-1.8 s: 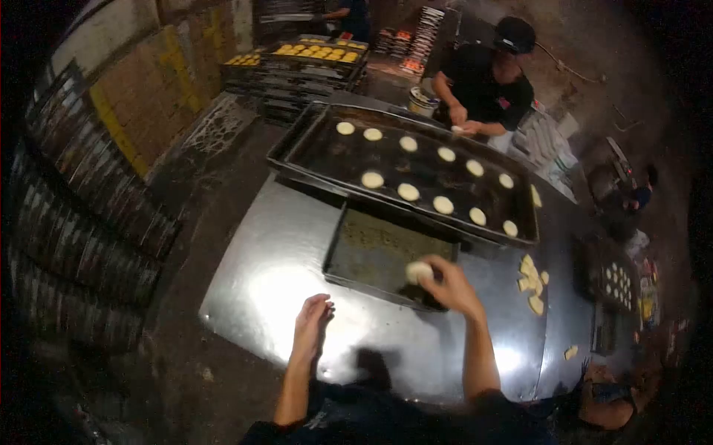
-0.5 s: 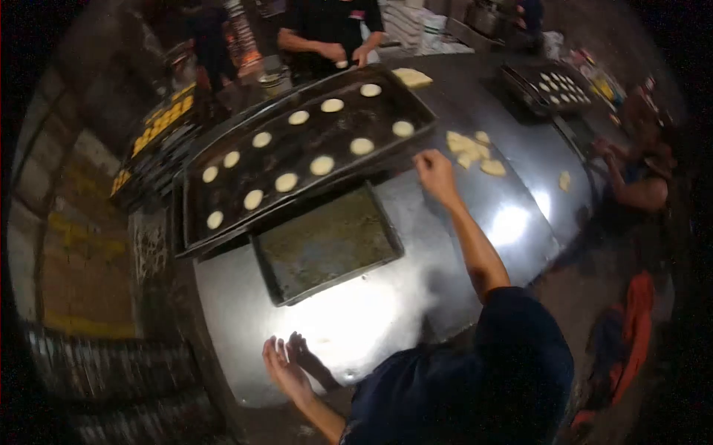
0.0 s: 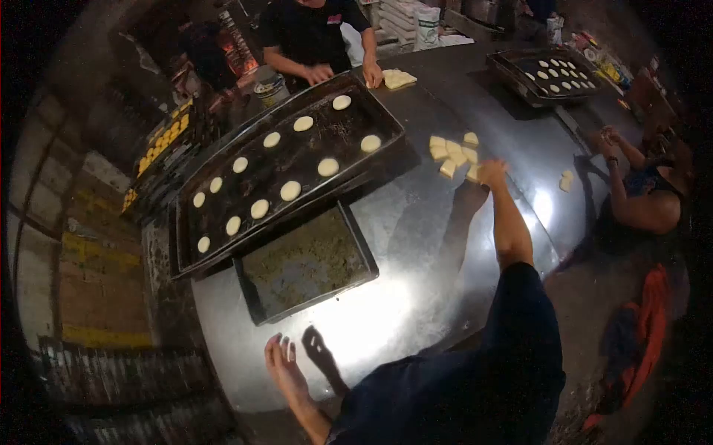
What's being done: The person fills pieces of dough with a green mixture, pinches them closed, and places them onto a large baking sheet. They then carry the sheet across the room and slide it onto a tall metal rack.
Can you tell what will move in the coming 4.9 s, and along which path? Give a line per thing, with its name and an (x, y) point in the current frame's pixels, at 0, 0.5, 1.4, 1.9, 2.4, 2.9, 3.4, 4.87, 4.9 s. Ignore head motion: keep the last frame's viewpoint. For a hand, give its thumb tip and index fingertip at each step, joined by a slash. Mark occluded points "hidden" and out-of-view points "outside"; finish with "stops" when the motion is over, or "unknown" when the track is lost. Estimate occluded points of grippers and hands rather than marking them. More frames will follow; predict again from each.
pale dough piece: (476, 174) (366, 297) (247, 358) (270, 315) (296, 305) (285, 313) (364, 307) (308, 149) (310, 149)
left hand: (274, 344)/(276, 338) (362, 311)/(354, 294) (253, 354)/(260, 347) (272, 305)/(285, 299) (305, 293)/(306, 280) (289, 305)/(294, 291) (363, 293)/(365, 287) (248, 347)/(250, 342) (246, 347)/(249, 342)
right hand: (479, 171)/(480, 165) (378, 294)/(371, 288) (275, 268)/(269, 261) (278, 292)/(273, 284) (308, 298)/(298, 287) (299, 303)/(293, 293) (374, 300)/(374, 292) (317, 150)/(317, 144) (319, 155)/(319, 150)

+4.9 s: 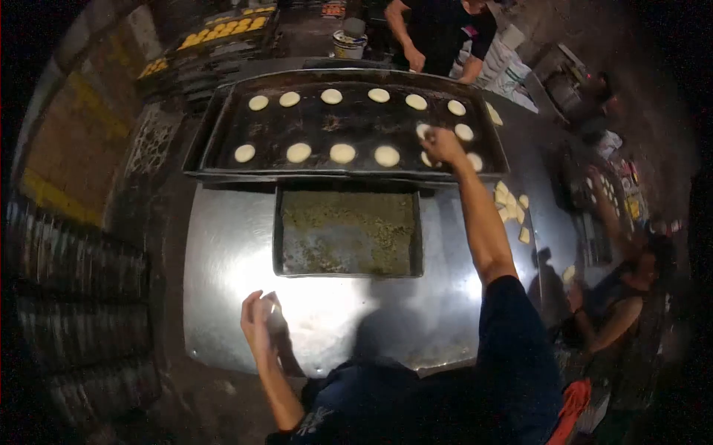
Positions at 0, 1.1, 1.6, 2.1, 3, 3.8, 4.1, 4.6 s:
pale dough piece: hidden (413, 276) (318, 303) (285, 294) (371, 246) (368, 259) (385, 276) (446, 304)
left hand: (262, 300)/(262, 294) (409, 299)/(401, 281) (312, 312)/(311, 302) (271, 304)/(279, 295) (369, 249)/(374, 245) (363, 264)/(373, 254) (383, 279)/(387, 272) (454, 301)/(453, 302)
right hand: (428, 142)/(427, 137) (429, 285)/(423, 267) (333, 242)/(328, 227) (325, 233)/(318, 225) (383, 266)/(379, 243) (387, 273)/(384, 257) (400, 291)/(401, 280) (465, 316)/(464, 310)

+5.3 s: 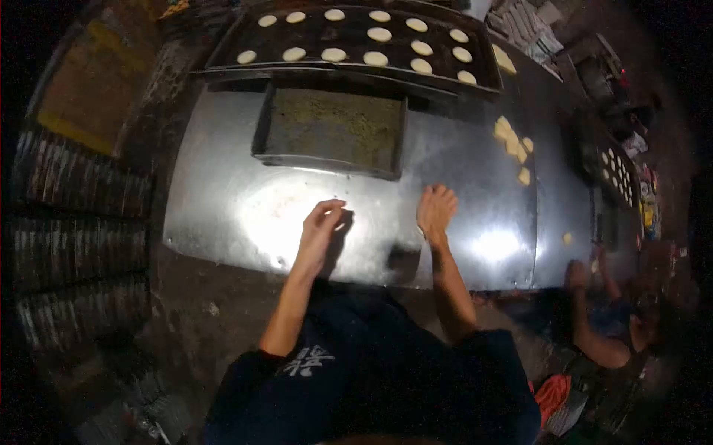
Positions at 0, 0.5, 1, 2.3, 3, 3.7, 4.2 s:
pale dough piece: (392, 169) (371, 143) (329, 34) stops
pale dough piece: (525, 176) (525, 176) (525, 176) (374, 190) (245, 198) (301, 147) (337, 142)
left hand: (340, 208)/(345, 206) (237, 190)/(245, 188) (196, 195)/(203, 193) (376, 194)/(369, 172) (232, 197)/(241, 193) (284, 140)/(298, 142) (328, 138)/(334, 140)
right hand: (427, 189)/(436, 187) (362, 138)/(363, 127) (321, 35)/(327, 31) (385, 192)/(384, 180) (301, 117)/(289, 104) (304, 134)/(302, 126) (342, 148)/(339, 130)

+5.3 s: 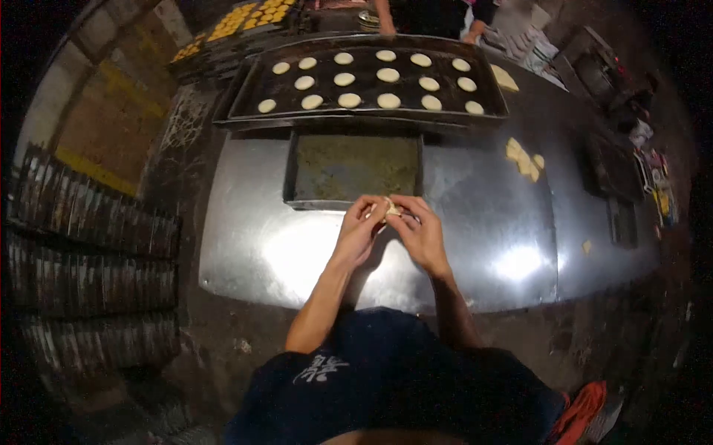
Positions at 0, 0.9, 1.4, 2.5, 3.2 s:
pale dough piece: (390, 208) (409, 221) (418, 227) (250, 78) (250, 78)
large dark baking sheet: (364, 78) (364, 78) (364, 78) (361, 79) (383, 120)
left hand: (376, 203)/(382, 203) (362, 251)/(363, 245) (280, 238)/(285, 233) (223, 215)/(227, 211) (214, 197)/(235, 196)
right hand: (396, 210)/(394, 202) (446, 216)/(455, 214) (425, 232)/(422, 224) (301, 104)/(308, 103) (359, 201)/(369, 193)

